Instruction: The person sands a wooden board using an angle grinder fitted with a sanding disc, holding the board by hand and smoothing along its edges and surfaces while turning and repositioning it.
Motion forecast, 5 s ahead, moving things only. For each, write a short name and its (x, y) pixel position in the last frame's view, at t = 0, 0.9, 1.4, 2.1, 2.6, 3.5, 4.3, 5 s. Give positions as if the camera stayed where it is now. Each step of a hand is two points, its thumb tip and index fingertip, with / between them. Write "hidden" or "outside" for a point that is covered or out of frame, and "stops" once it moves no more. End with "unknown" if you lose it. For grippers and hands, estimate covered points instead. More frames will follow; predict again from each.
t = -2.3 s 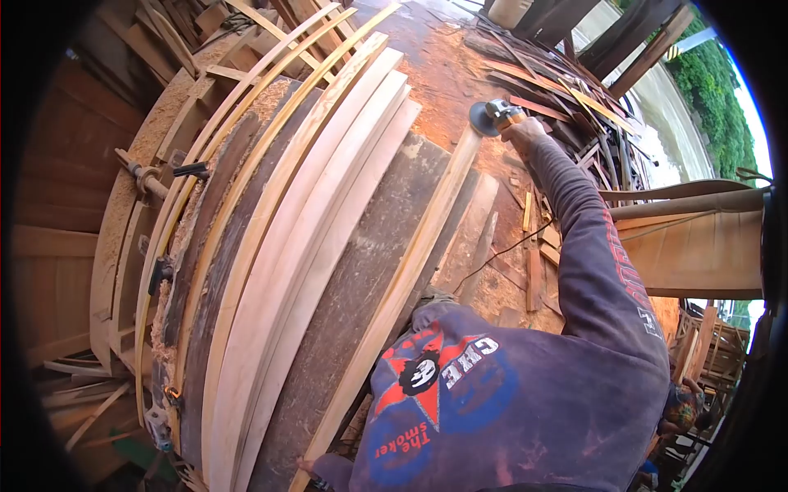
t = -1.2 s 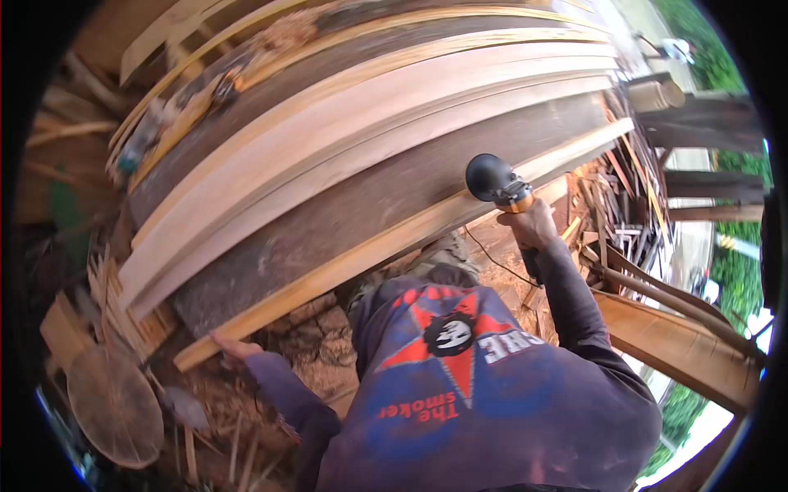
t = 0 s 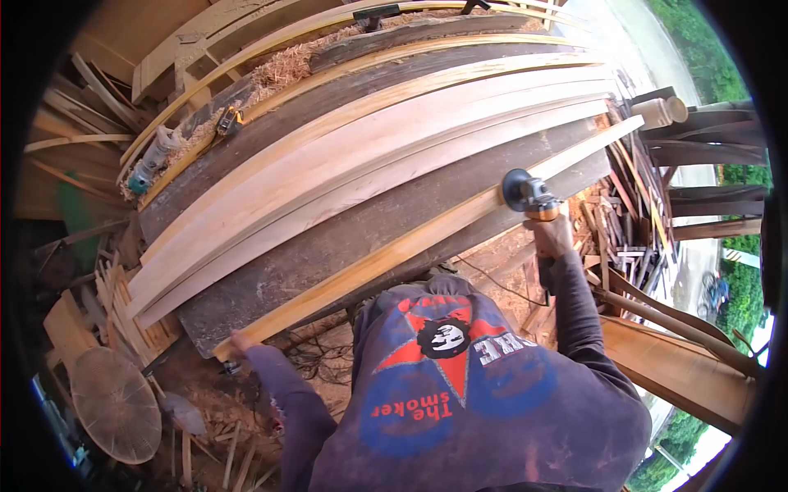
orange and black angle grinder with sanding disc: (537, 202) (346, 295) (240, 331) (251, 326) (404, 273) (419, 261) (241, 339) (254, 349)
long narrow yellowish wooden board: (453, 220) (321, 286) (272, 315) (277, 314) (353, 267) (388, 249) (297, 296) (326, 281)
left hand: (234, 321)/(225, 344) (220, 335)/(211, 324) (227, 337)/(215, 322) (227, 338)/(214, 324) (219, 334)/(215, 323) (218, 331)/(214, 320) (228, 338)/(217, 321) (222, 335)/(219, 321)
right hand: (525, 224)/(529, 217) (349, 322)/(356, 308) (250, 352)/(253, 336) (257, 347)/(262, 330) (396, 299)/(410, 285) (412, 286)/(425, 272) (246, 355)/(251, 342) (260, 366)/(265, 352)

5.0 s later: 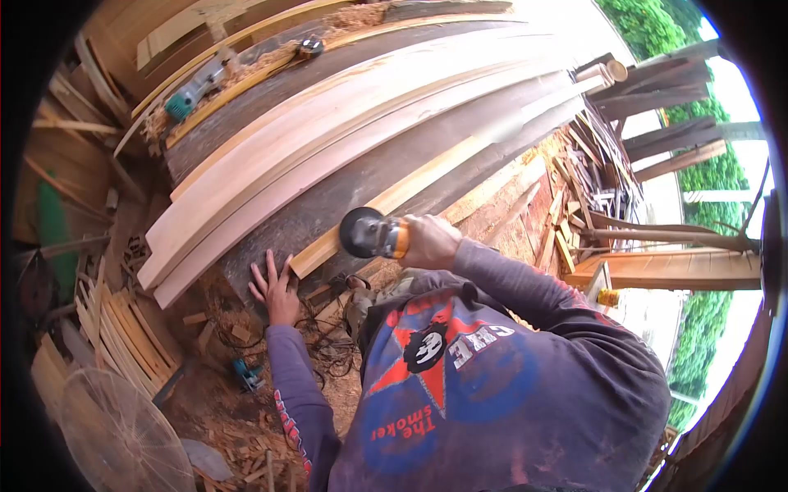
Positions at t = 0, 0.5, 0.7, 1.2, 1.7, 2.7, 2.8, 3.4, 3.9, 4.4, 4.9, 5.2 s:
orange and black angle grinder with sanding disc: (387, 237) (504, 162) (532, 140) (530, 128) (455, 162) (497, 157) (513, 149) (487, 145) (381, 206) (335, 249) (457, 179) (360, 230)
long narrow yellowish wooden board: (441, 165) (454, 160) (466, 150) (467, 154) (439, 162) (445, 162) (451, 157) (441, 162) (424, 172) (416, 180) stops
left hand: (296, 275)/(292, 258) (294, 273)/(288, 255) (292, 268)/(284, 258) (296, 259)/(286, 254) (299, 261)/(289, 254) (292, 262)/(288, 250) (292, 262)/(289, 250) (314, 263)/(287, 252) (304, 270)/(286, 254) (304, 273)/(287, 255) unknown
right hand: (400, 256)/(401, 238) (505, 177)/(509, 171) (531, 156)/(533, 150) (529, 141)/(531, 139) (460, 180)/(464, 172) (500, 174)/(503, 165) (512, 164)/(515, 157) (488, 166)/(485, 155) (390, 228)/(396, 212) (352, 268)/(356, 249) (454, 205)/(453, 190) (370, 251)/(376, 229)

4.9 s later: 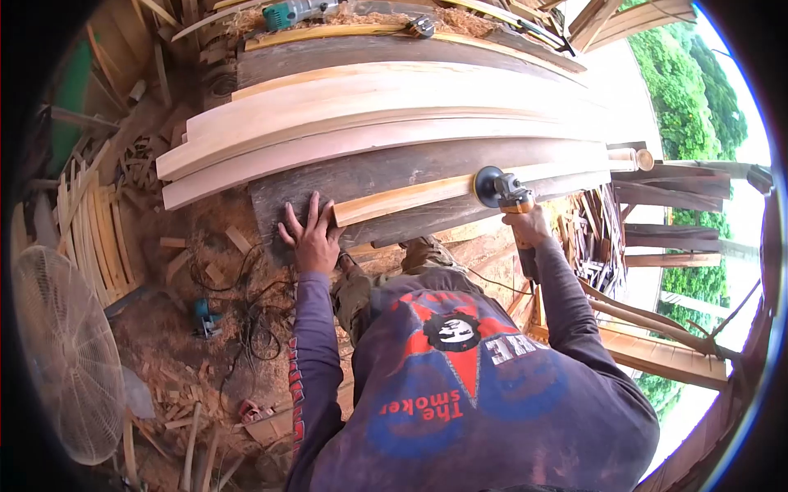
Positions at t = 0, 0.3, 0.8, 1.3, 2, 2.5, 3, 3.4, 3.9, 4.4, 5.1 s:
orange and black angle grinder with sanding disc: (512, 197) (423, 206) (514, 198) (548, 232) (557, 209) (535, 194) (445, 214) (524, 209) (577, 189) (545, 181) (375, 217)
long narrow yellowish wooden board: (483, 182) (483, 182) (489, 184) (521, 175) (488, 180) (484, 193) (468, 198) (470, 200) (485, 195) (487, 183) (441, 188)
right hand: (503, 217)/(503, 205) (427, 229)/(436, 211) (509, 218)/(512, 210) (532, 243)/(536, 237) (546, 225)/(549, 218) (530, 215)/(530, 210) (452, 235)/(458, 221) (521, 227)/(526, 216) (569, 199)/(571, 200) (539, 197)/(540, 191) (371, 243)/(383, 226)

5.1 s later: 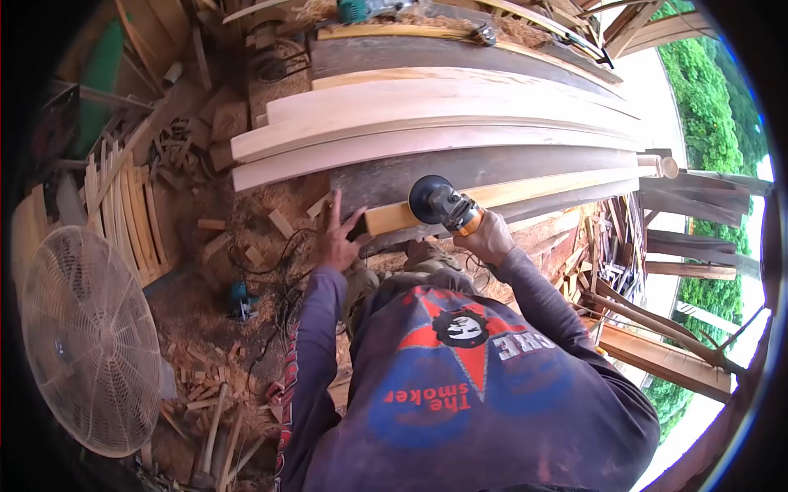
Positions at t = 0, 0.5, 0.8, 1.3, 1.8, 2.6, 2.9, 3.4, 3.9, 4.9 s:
orange and black angle grinder with sanding disc: (458, 213) (432, 225) (410, 234) (522, 215) (430, 236) (513, 214) (491, 217) (571, 204) (624, 191) (617, 196)
long narrow yellowish wooden board: (511, 191) (498, 195) (501, 194) (507, 195) (509, 195) (511, 192) (520, 195) (541, 187) (578, 179) (566, 179)
left hand: (371, 237)/(365, 209) (372, 236)/(363, 211) (371, 237)/(363, 211) (370, 236)/(364, 210) (369, 250)/(365, 210) (376, 245)/(366, 209) (381, 223)/(371, 206) (388, 216)/(384, 201) (513, 175)/(509, 165) (509, 177)/(503, 179)
right hand: (456, 235)/(463, 221) (426, 249)/(439, 233) (410, 256)/(420, 238) (505, 234)/(509, 230) (420, 258)/(434, 239) (502, 233)/(508, 232) (486, 240)/(495, 229) (566, 215)/(569, 214) (620, 199)/(620, 200) (617, 207)/(615, 203)

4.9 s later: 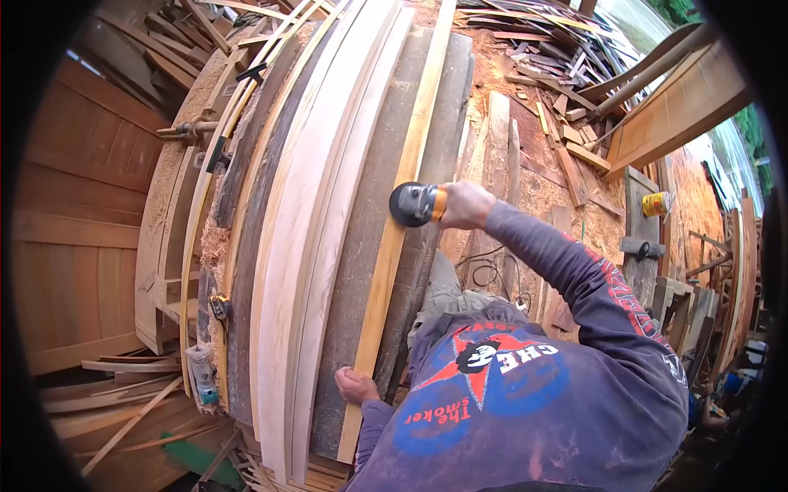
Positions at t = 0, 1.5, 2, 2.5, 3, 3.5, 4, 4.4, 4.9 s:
orange and black angle grinder with sanding disc: (427, 204) (444, 57) (454, 26) (432, 82) (433, 118) (460, 22) outside outside outside
long narrow yellowish wooden board: (396, 228) (414, 169) (418, 133) (412, 190) (416, 184) (426, 142) (433, 114) (440, 108) (440, 119)
left hand: (346, 371)/(349, 369) (343, 372)/(345, 373) (352, 295)/(335, 305) (347, 344)/(335, 354) (349, 358)/(340, 367) (360, 270)/(350, 280) (372, 209)/(363, 219) (372, 201)/(365, 211) (374, 220)/(369, 230)
right hand: (441, 222)/(440, 208) (457, 70)/(459, 65) (463, 39)/(466, 36) (446, 96)/(448, 90) (447, 131)/(446, 121) (469, 33)/(473, 32) outside outside outside

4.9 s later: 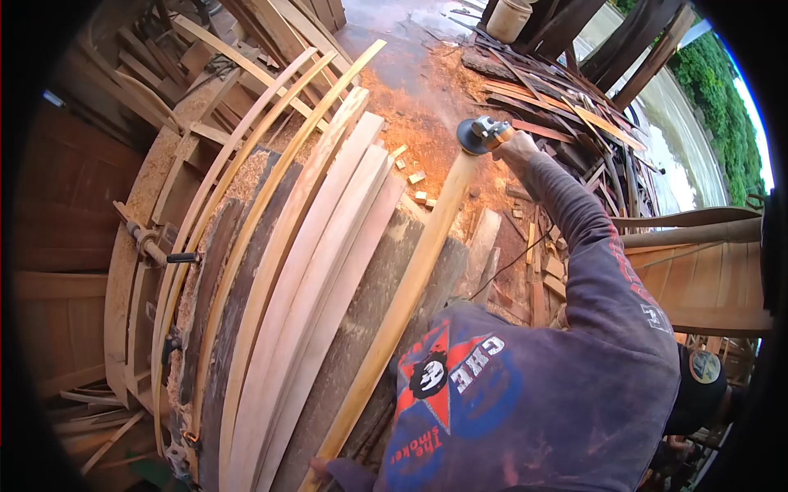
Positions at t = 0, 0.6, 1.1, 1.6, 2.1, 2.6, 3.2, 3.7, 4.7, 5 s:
orange and black angle grinder with sanding disc: (490, 134) (468, 196) (442, 248) (397, 357) (454, 258) (500, 165) (487, 138) (459, 211) (381, 381) (356, 424)
long narrow yellowish wooden board: (401, 307) (393, 315) (381, 336) (373, 358) (391, 329) (411, 307) (415, 318) (398, 318) (348, 411) (344, 418)
left hand: (312, 430)/(308, 433) (313, 458)/(312, 459) (308, 460)/(308, 480) (309, 456)/(306, 477) (309, 456)/(308, 478) (308, 444)/(299, 460) (310, 453)/(303, 459) (315, 458)/(313, 460) (307, 459)/(305, 475) (307, 461)/(304, 475)
right hand: (495, 156)/(500, 149) (480, 220)/(482, 209) (455, 274)/(458, 261) (411, 374)/(411, 355) (462, 282)/(468, 265) (501, 189)/(511, 185) (489, 160)/(494, 157) (467, 237)/(476, 226) (394, 396)/(392, 377) (375, 433)/(372, 416)

